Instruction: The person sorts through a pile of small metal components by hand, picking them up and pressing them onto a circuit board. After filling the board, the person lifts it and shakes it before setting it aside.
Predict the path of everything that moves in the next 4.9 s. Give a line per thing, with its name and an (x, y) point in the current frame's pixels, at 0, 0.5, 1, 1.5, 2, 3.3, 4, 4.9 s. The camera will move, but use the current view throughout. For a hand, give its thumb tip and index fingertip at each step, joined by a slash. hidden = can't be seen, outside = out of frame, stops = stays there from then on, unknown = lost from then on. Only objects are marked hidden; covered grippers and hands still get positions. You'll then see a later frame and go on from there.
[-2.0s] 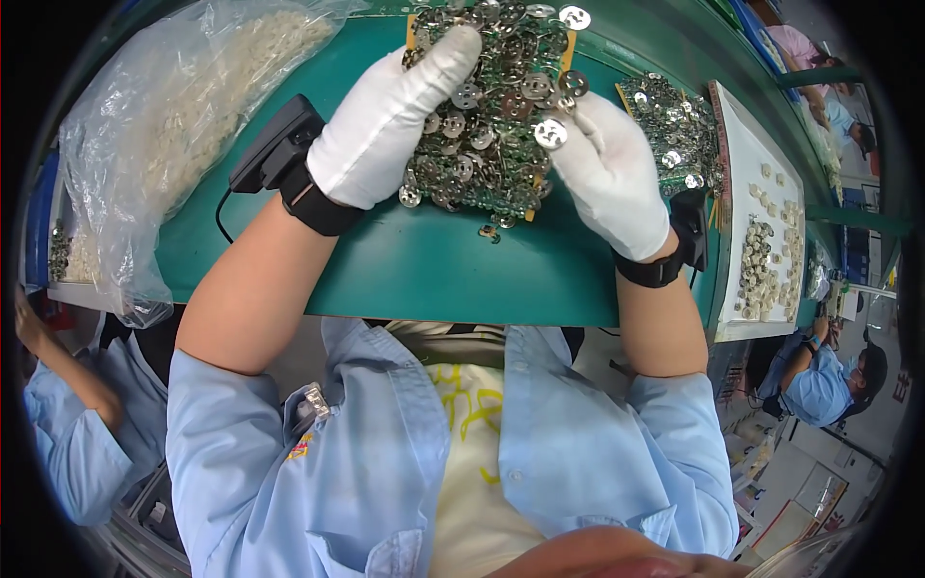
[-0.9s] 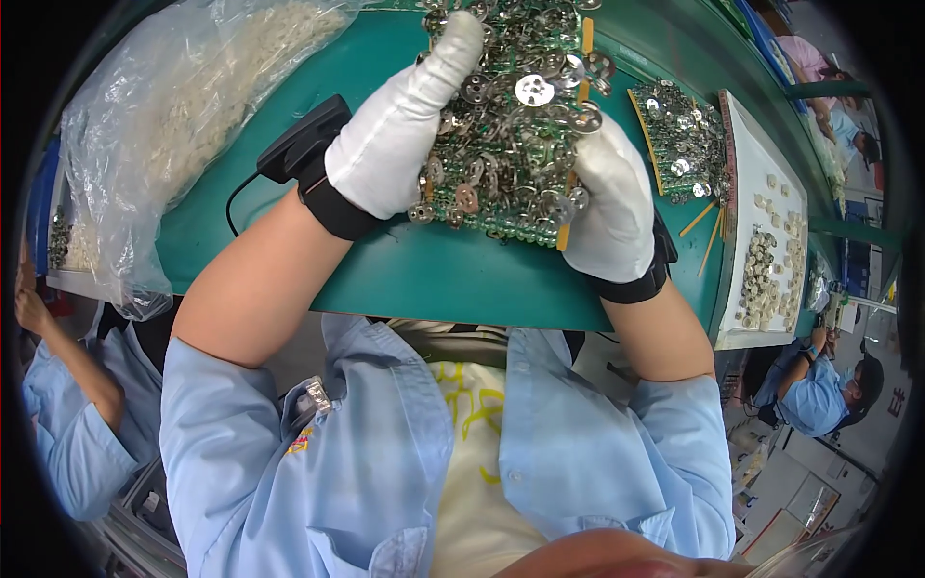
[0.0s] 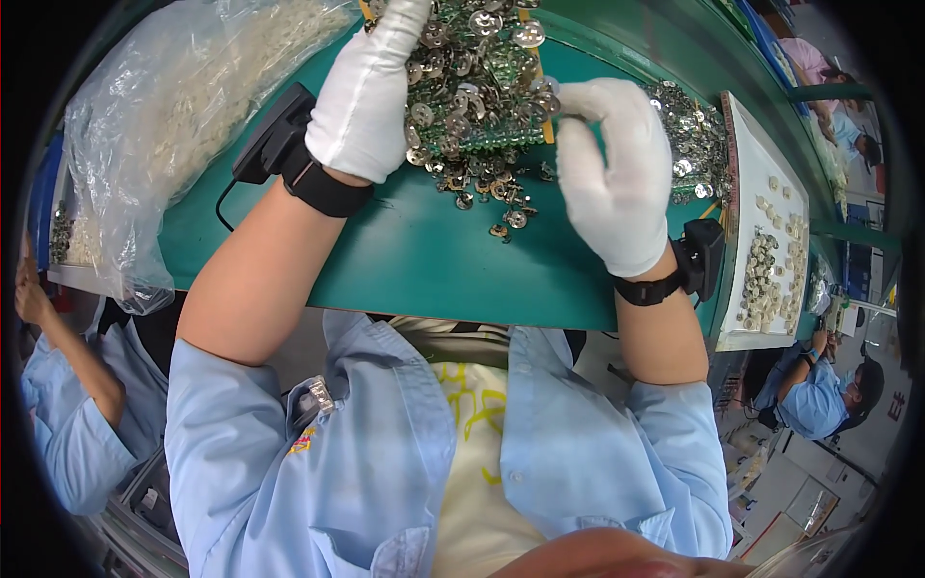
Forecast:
large green circuit board panel with metal discs: (465, 72) (483, 81) (485, 88) (482, 97) (437, 63) (385, 42) stops
narrow circuit board section with metal discs: hidden hidden hidden hidden (626, 83) (505, 119) (505, 100) (510, 104)
thin yellow board edge strip: hidden hidden hidden hidden (670, 26) (484, 57) (488, 54) (525, 64)
left hand: outside/(511, 2) outside (398, 1)/(550, 9) (452, 0)/(542, 55) outside (501, 62)/(517, 73) (527, 92)/(544, 84) (541, 136)/(535, 119)
right hand: (565, 117)/(565, 103) (569, 134)/(552, 120) (547, 140)/(552, 133) (536, 158)/(521, 134) (645, 83)/(629, 68) (541, 111)/(535, 114) (551, 107)/(547, 113) (565, 103)/(545, 106)

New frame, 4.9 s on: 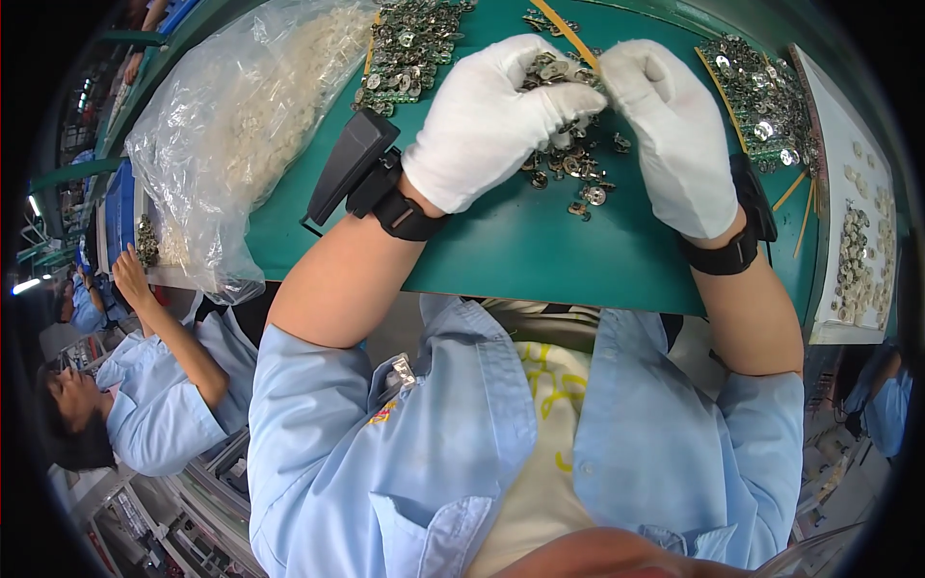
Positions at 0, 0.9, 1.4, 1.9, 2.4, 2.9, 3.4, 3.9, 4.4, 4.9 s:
narrow circuit board section with metal discs: (558, 75) (459, 27) (518, 68) (491, 29) (517, 30) (561, 60) (546, 75) (536, 66) (549, 68) (563, 81)
thin yellow board edge strip: (567, 32) (528, 31) (559, 51) hidden (809, 195) stops
left hand: (595, 104)/(588, 86) (494, 14)/(516, 18) (543, 54)/(574, 58) (538, 17)/(556, 24) (563, 29)/(575, 30) (590, 59)/(599, 87) (560, 56)/(584, 70) (557, 47)/(574, 61) (577, 63)/(577, 63) (581, 66)/(589, 89)
right hand: (613, 65)/(598, 72) (584, 81)/(585, 79) (626, 101)/(614, 163) (858, 155)/(855, 135) (841, 200)/(844, 184) (597, 76)/(577, 42) (624, 50)/(604, 27) (618, 68)/(602, 24) (599, 81)/(598, 67) (614, 75)/(606, 83)

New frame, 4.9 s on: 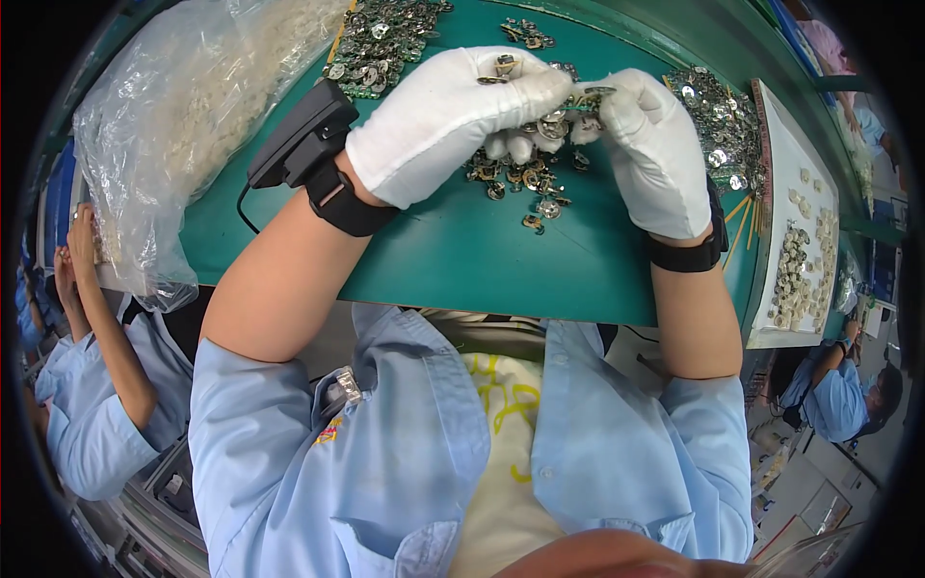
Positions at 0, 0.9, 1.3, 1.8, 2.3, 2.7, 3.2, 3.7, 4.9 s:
narrow circuit board section with metal discs: (546, 95) (544, 100) (503, 66) (523, 76) (502, 59) (472, 32) (488, 42) (493, 50) (490, 42)
left hand: (572, 85)/(568, 106) (579, 117)/(574, 127) (558, 80)/(556, 68) (566, 87)/(572, 80) (559, 64)/(568, 53) (515, 28)/(521, 36) (527, 45)/(534, 48) (538, 64)/(544, 61) (538, 57)/(543, 56)
right hand: (601, 98)/(587, 103) (604, 102)/(582, 101) (592, 85)/(584, 58) (591, 91)/(586, 67) (578, 97)/(573, 75) (562, 132)/(553, 96) (595, 108)/(589, 89) (600, 99)/(580, 76) (609, 89)/(600, 67)

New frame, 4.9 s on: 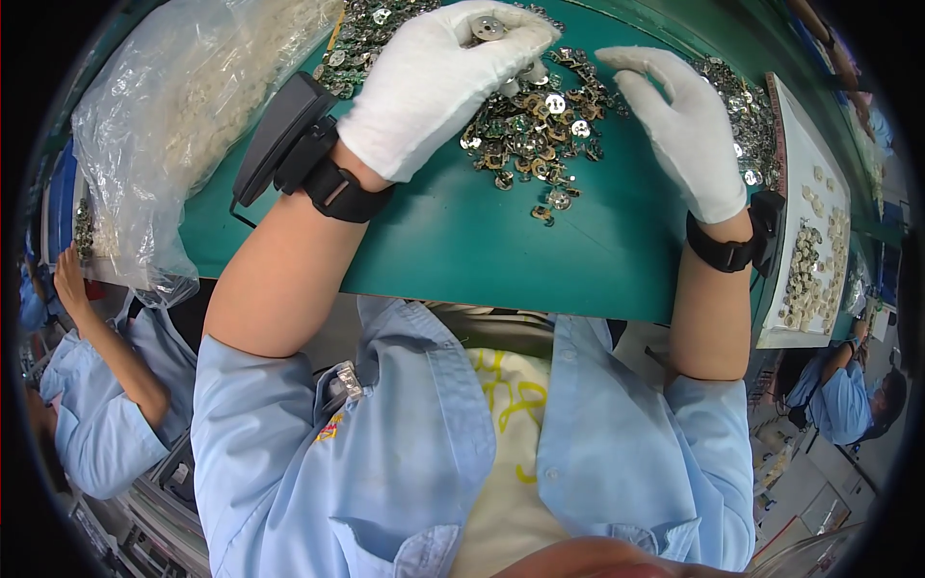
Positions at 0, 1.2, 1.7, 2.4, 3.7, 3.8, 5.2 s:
narrow circuit board section with metal discs: (494, 29) (476, 19) (504, 27) (553, 77) (552, 83) (552, 81) (526, 56)
left hand: (544, 44)/(549, 43) (529, 29)/(531, 16) (536, 39)/outside (567, 88)/(582, 74) (580, 108)/(565, 100) (583, 111)/(565, 102) (567, 82)/(558, 53)
right hand: (617, 78)/(607, 56) (625, 63)/(621, 49) (634, 60)/(625, 44) (609, 74)/(601, 66) (591, 89)/(580, 74) (591, 94)/(578, 79) (607, 79)/(595, 48)

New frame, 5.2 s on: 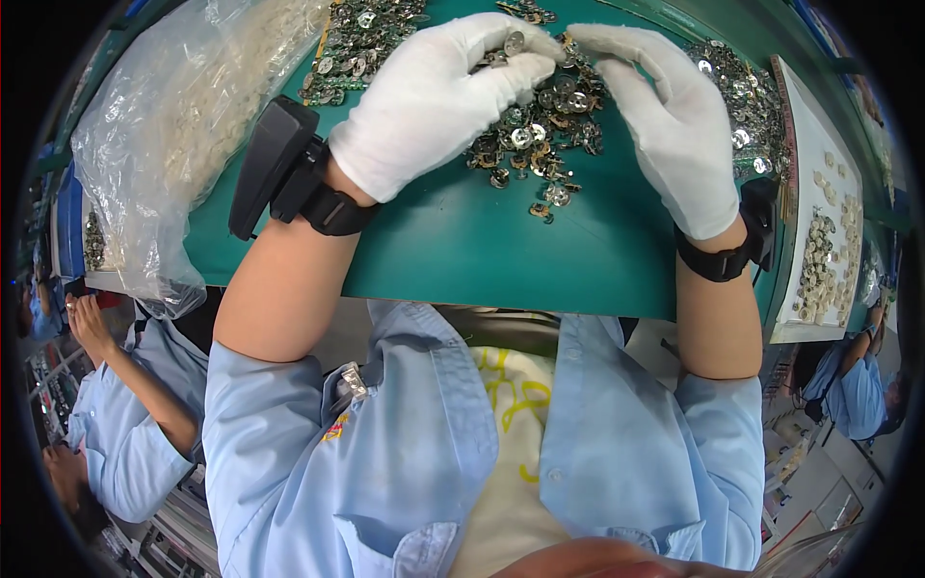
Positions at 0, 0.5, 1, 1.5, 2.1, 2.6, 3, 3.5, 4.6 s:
narrow circuit board section with metal discs: (513, 51) (530, 67) (544, 83) (536, 80) (537, 81) (503, 45) (510, 55) (529, 84) (551, 90)
left hand: (557, 74)/(547, 45) (559, 107)/(563, 82) (570, 114)/(574, 91) (563, 93)/(575, 56) (558, 101)/(574, 81) (543, 61)/(543, 37) (527, 36)/(551, 15) (538, 82)/(593, 32) (561, 69)/(558, 94)
right hand: (599, 67)/(584, 37) (596, 81)/(595, 52) (589, 83)/(590, 54) (609, 71)/(610, 43) (597, 73)/(600, 59) (600, 65)/(588, 44) (620, 57)/(607, 33) (558, 96)/(533, 56) (570, 99)/(572, 88)

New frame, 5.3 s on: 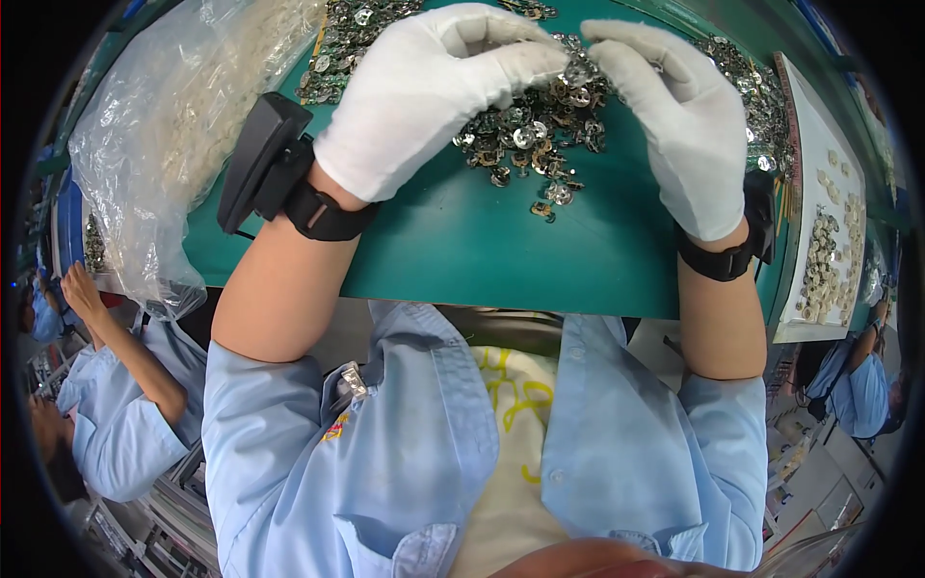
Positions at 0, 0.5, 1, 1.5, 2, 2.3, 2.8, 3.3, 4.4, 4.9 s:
large green circuit board panel with metal discs: (348, 40) (348, 40) (348, 40) (348, 40) (348, 40) (375, 11) (548, 11) (527, 0) (543, 114) (549, 179)
left hand: (568, 65)/(556, 50) (551, 64)/(557, 53) outside (385, 16)/outside (384, 25)/outside (402, 12)/outside (469, 35)/outside (493, 5)/outside (543, 52)/(542, 47) (561, 68)/(577, 97)
right hand: (609, 59)/(590, 40) (617, 54)/(600, 37) (647, 61)/(626, 25) (608, 33)/(591, 16) (605, 35)/(582, 19) (602, 41)/(578, 22) (575, 34)/outside (593, 51)/(557, 26) (645, 51)/(620, 68) (642, 77)/(593, 82)

